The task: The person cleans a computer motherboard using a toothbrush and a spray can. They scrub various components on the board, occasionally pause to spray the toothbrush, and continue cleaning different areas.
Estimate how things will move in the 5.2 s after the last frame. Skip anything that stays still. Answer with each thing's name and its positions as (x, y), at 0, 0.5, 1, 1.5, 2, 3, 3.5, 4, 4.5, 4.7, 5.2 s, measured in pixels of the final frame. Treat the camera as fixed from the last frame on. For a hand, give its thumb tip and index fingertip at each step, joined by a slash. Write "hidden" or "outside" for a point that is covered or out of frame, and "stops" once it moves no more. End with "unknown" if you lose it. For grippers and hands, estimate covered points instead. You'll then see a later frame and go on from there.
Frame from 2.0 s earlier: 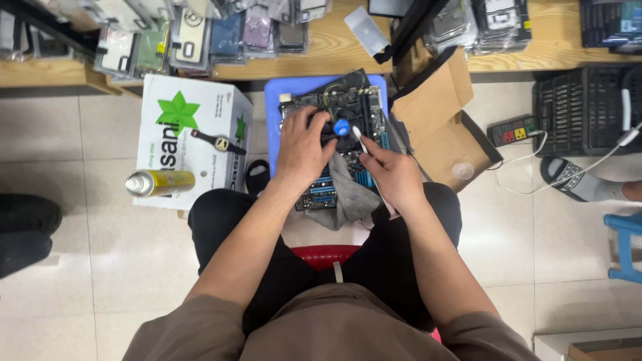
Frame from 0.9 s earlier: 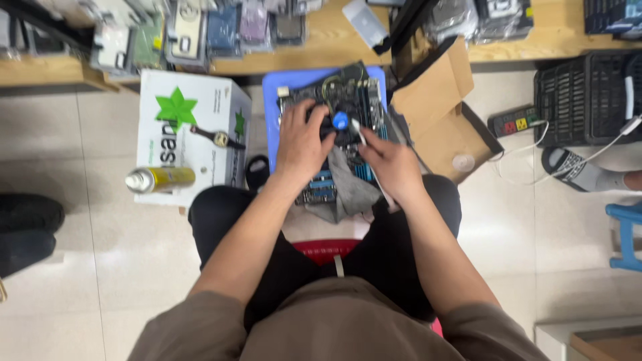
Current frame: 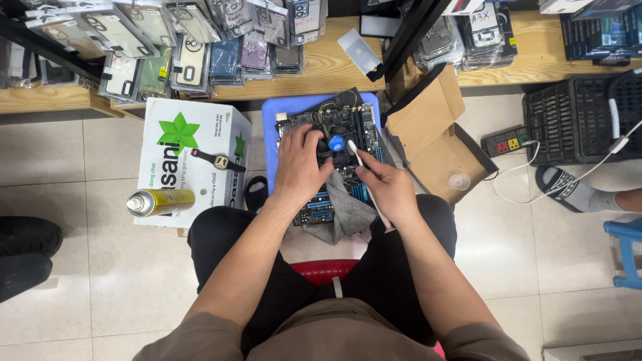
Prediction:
white toothbrush: (368, 183) (369, 191) (368, 183) (381, 199) (377, 183) (371, 186) (370, 190) (367, 189) (371, 184) (368, 180) (366, 187)
right hand: (359, 169)/(359, 152) (361, 171)/(359, 155) (354, 162)/(355, 146) (370, 183)/(369, 165) (371, 165)/(371, 148) (366, 163)/(363, 148) (361, 174)/(362, 157) (358, 173)/(356, 158) (363, 166)/(363, 150) (360, 162)/(359, 145) (356, 170)/(355, 153)

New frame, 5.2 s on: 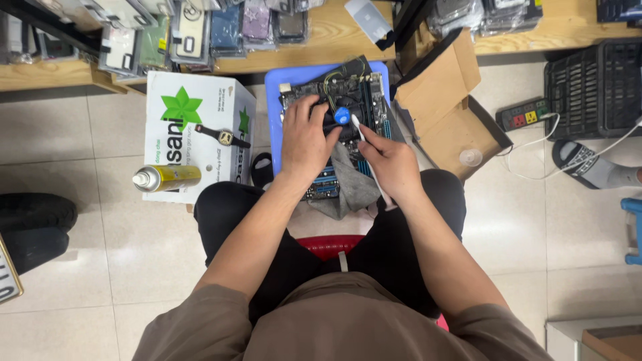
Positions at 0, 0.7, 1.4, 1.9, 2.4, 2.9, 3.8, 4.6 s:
right hand: (361, 142)/(360, 124) (364, 137)/(363, 120) (373, 139)/(374, 123) (365, 142)/(364, 126) (361, 145)/(361, 129) (368, 141)/(367, 126) stops

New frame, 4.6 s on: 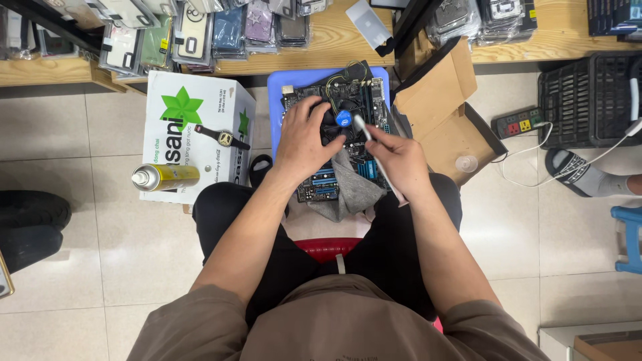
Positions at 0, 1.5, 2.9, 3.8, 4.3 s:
white toothbrush: (379, 160) (374, 155) (374, 159) (393, 155) (378, 160)
right hand: (369, 144)/(367, 127) (364, 141)/(363, 125) (365, 144)/(365, 129) (387, 131)/(386, 116) (371, 142)/(371, 126)

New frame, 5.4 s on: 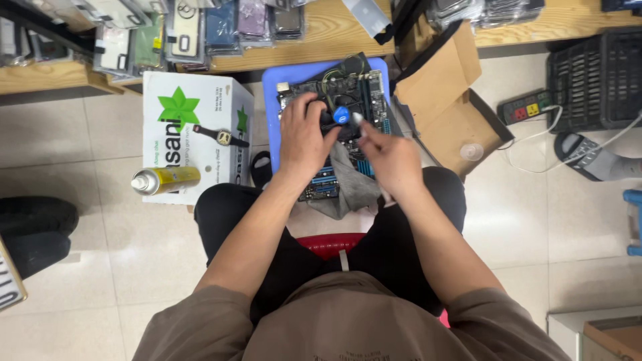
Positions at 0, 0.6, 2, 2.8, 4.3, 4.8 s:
white toothbrush: (373, 157) (376, 150) (375, 154) (398, 213) (401, 194) (406, 206)
computer motherboard with fan: (336, 136) (336, 136) (336, 136) (336, 136) (333, 183) (331, 180)
blue-violet plastic stool: (327, 122) (327, 122) (327, 122) (327, 122) (334, 167) (329, 162)
left hand: (336, 131)/(324, 111) (333, 129)/(324, 105) (342, 133)/(328, 103) (341, 132)/(327, 98) (323, 222)/(276, 203) (329, 197)/(307, 171)
right hand: (361, 141)/(360, 125) (367, 134)/(365, 117) (366, 136)/(365, 121) (389, 193)/(390, 172) (387, 196)/(390, 184) (393, 203)/(393, 199)

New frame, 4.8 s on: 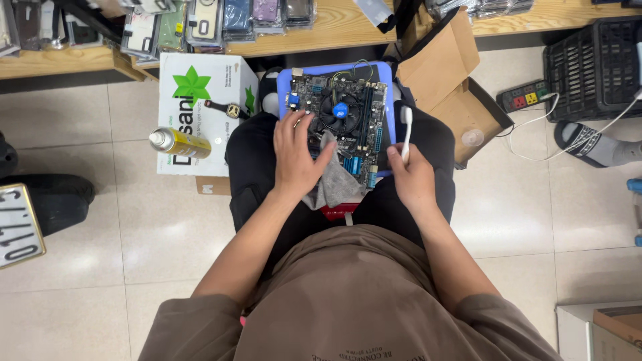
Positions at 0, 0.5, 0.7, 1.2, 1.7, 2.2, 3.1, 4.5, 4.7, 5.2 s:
white toothbrush: (405, 152) (398, 148) (386, 150) (369, 150) (365, 147) (365, 156) (372, 148) (365, 149) stops
left hand: (333, 142)/(313, 114) (327, 126)/(319, 99) (333, 125)/(326, 103) stops
right hand: (393, 148)/(394, 149) (392, 153)/(399, 136) (382, 158)/(384, 138) (366, 152)/(366, 138) (363, 147)/(361, 134) (364, 158)/(364, 147) (371, 148)/(370, 137) (362, 148)/(363, 140) (361, 147)/(363, 136) (362, 143)/(363, 132)

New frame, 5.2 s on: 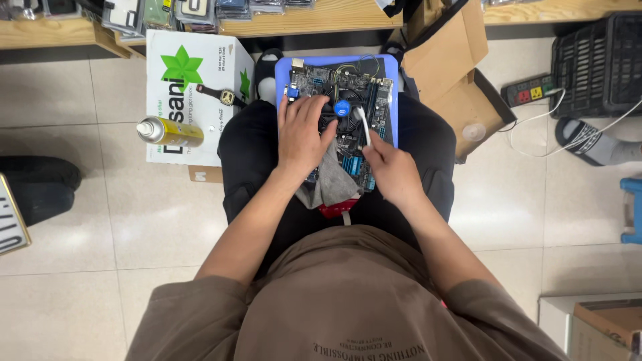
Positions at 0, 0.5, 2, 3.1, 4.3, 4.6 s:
white toothbrush: (370, 150) (381, 157) (439, 177) (407, 158) (346, 173) (342, 175)
yellow spray can: (171, 132) (171, 132) (171, 132) (193, 118) (306, 177) (304, 178)
left hand: (336, 120)/(327, 97) (327, 117)/(327, 100) (227, 129)/(224, 128) (217, 126)/(143, 82) (326, 168)/(292, 121) (323, 168)/(290, 122)
right hand: (367, 147)/(368, 134) (380, 159)/(377, 144) (438, 184)/(429, 167) (414, 167)/(399, 148) (354, 169)/(333, 137) (351, 169)/(330, 138)

